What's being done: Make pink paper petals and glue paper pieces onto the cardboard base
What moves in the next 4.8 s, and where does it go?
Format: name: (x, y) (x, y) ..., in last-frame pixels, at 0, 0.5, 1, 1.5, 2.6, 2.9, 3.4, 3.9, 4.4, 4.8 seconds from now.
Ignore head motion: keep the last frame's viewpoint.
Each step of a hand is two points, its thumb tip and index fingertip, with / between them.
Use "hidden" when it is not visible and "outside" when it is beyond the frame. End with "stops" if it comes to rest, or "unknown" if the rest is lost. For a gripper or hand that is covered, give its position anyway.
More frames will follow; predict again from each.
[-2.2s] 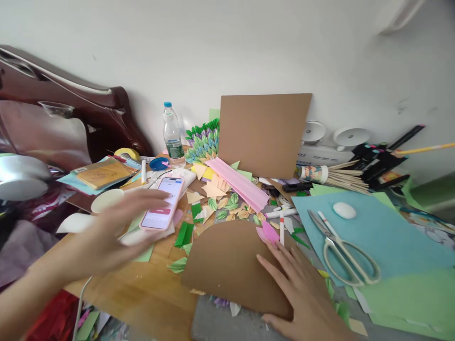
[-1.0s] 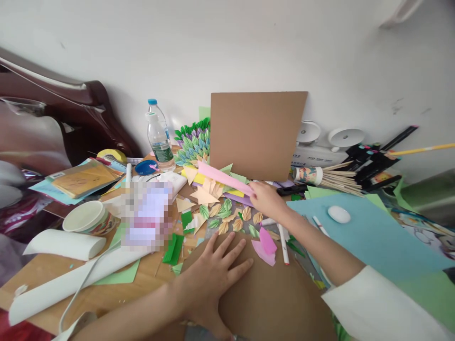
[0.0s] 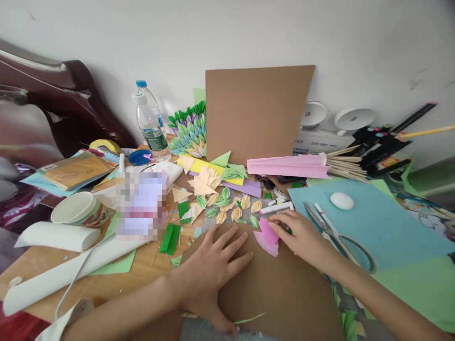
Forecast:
pink paper petals: (267, 237) (268, 238) (268, 238) (269, 246) (265, 200) (260, 193) stops
white marker with red band: (281, 230) (281, 230) (281, 230) (281, 230) (281, 230) (274, 210) (289, 196) (288, 217) stops
pleated peach paper leaf: hidden hidden hidden hidden hidden hidden hidden hidden (236, 214) (278, 225)
left hand: (241, 336)/(257, 256) outside/(256, 256) unknown
right hand: (272, 221)/(268, 223) (265, 221)/(261, 221) (271, 229)/(275, 232) (271, 242)/(279, 248) (260, 197)/(264, 198) (274, 215)/(265, 210) (284, 214)/(273, 218) (231, 212)/(230, 203) (241, 220)/(244, 218) (282, 230)/(285, 225)

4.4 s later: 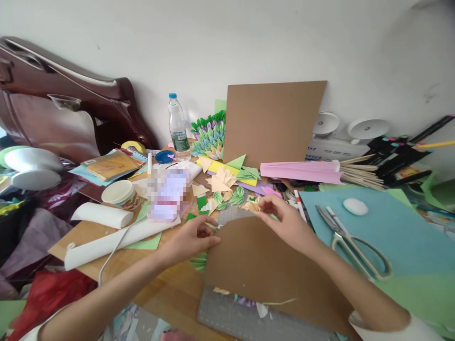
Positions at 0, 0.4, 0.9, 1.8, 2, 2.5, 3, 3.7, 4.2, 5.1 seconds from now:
semicircular cardboard base: (274, 267) (274, 276) (275, 271) (275, 271) (275, 271) (278, 276) (276, 276) (287, 266) (292, 267) (292, 267)
pleated peach paper leaf: (252, 206) (290, 219) (258, 222) (301, 207) (325, 232) (313, 254) (319, 227) (346, 242) (220, 265) (214, 272)
pleated peach paper leaf: hidden (279, 219) (247, 226) hidden hidden hidden hidden hidden hidden hidden
left hand: (221, 238)/(218, 229) (221, 247)/(218, 243) (253, 240)/(249, 220) (241, 189)/(247, 178) (247, 243)/(256, 218) (263, 235)/(264, 226) (257, 232)/(261, 226) (263, 219)/(267, 219) (225, 280)/(234, 257) (208, 271)/(219, 268)
right hand: (256, 211)/(258, 210) (294, 222)/(297, 220) (260, 227)/(264, 227) (303, 213)/(301, 208) (328, 235)/(325, 231) (320, 258)/(316, 255) (326, 228)/(320, 226) (355, 245)/(351, 244) (224, 268)/(225, 272) (227, 279)/(221, 282)

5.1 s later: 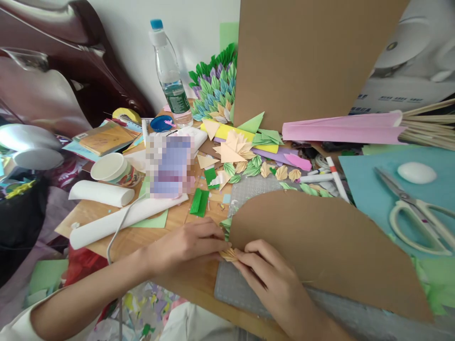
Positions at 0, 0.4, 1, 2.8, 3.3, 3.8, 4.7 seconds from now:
pleated peach paper leaf: (228, 254) (227, 249) (229, 241) (226, 241) (229, 232) (217, 171) (220, 188)
blue hot glue gun: hidden hidden hidden hidden hidden (346, 223) (286, 237)
left hand: (221, 254)/(234, 249) (220, 248)/(234, 246) (221, 236)/(232, 238) (225, 243)/(231, 242) (228, 238)/(235, 233) (217, 177)/(219, 173) (218, 195)/(218, 191)
right hand: (244, 261)/(236, 263) (252, 261)/(246, 247) (253, 261)/(238, 243) unknown

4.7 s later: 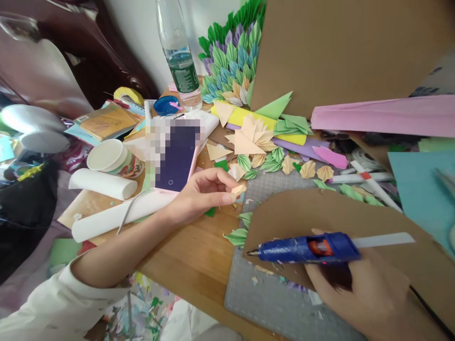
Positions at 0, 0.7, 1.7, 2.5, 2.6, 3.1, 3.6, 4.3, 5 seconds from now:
pleated peach paper leaf: (238, 189) (242, 195) (242, 196) (242, 195) (242, 195) (242, 195) (243, 199) (244, 202) (243, 218)
blue hot glue gun: (313, 249) (308, 251) (306, 258) (311, 256) (308, 257) (312, 258) (312, 262) (318, 270) (321, 231)
left hand: (236, 199)/(235, 192) (240, 206)/(239, 197) (242, 205)/(239, 197) (242, 205)/(240, 197) (242, 205)/(240, 197) (241, 205)/(238, 196) (244, 210)/(241, 198) (243, 213)/(244, 201) (239, 237)/(243, 217)
right hand: (309, 245)/(314, 234) (309, 246)/(310, 239) (314, 246)/(308, 241) (316, 246)/(310, 241) (316, 247)/(308, 242) (318, 248)/(310, 244) (318, 247)/(309, 244) (322, 254)/(311, 247) (310, 236)/(328, 236)

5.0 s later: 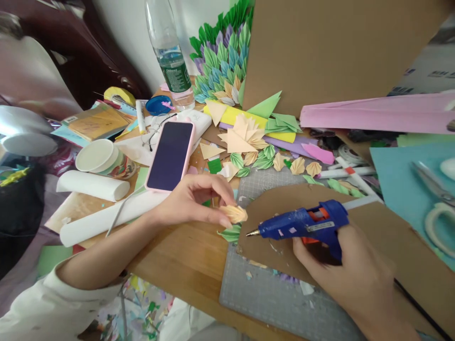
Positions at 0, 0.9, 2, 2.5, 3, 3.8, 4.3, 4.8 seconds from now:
pleated peach paper leaf: (234, 214) (236, 247) (230, 243) (230, 243) (230, 243) (233, 248) (231, 243) (231, 243)
blue hot glue gun: (309, 224) (303, 219) (334, 207) (332, 202) outside (447, 215) outside outside
left hand: (231, 233)/(234, 213) (233, 253)/(247, 252) (234, 266)/(255, 240) unknown
right hand: (300, 229)/(316, 227) (299, 226)/(320, 237) (305, 219)/(339, 233) (307, 217)/(336, 228) (384, 213)/(440, 240) (403, 226)/(453, 247) (410, 228)/outside unknown

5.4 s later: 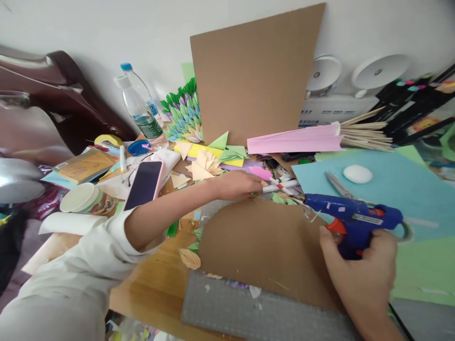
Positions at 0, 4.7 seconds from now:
left hand: (251, 194)/(256, 198) (199, 252)/(210, 245)

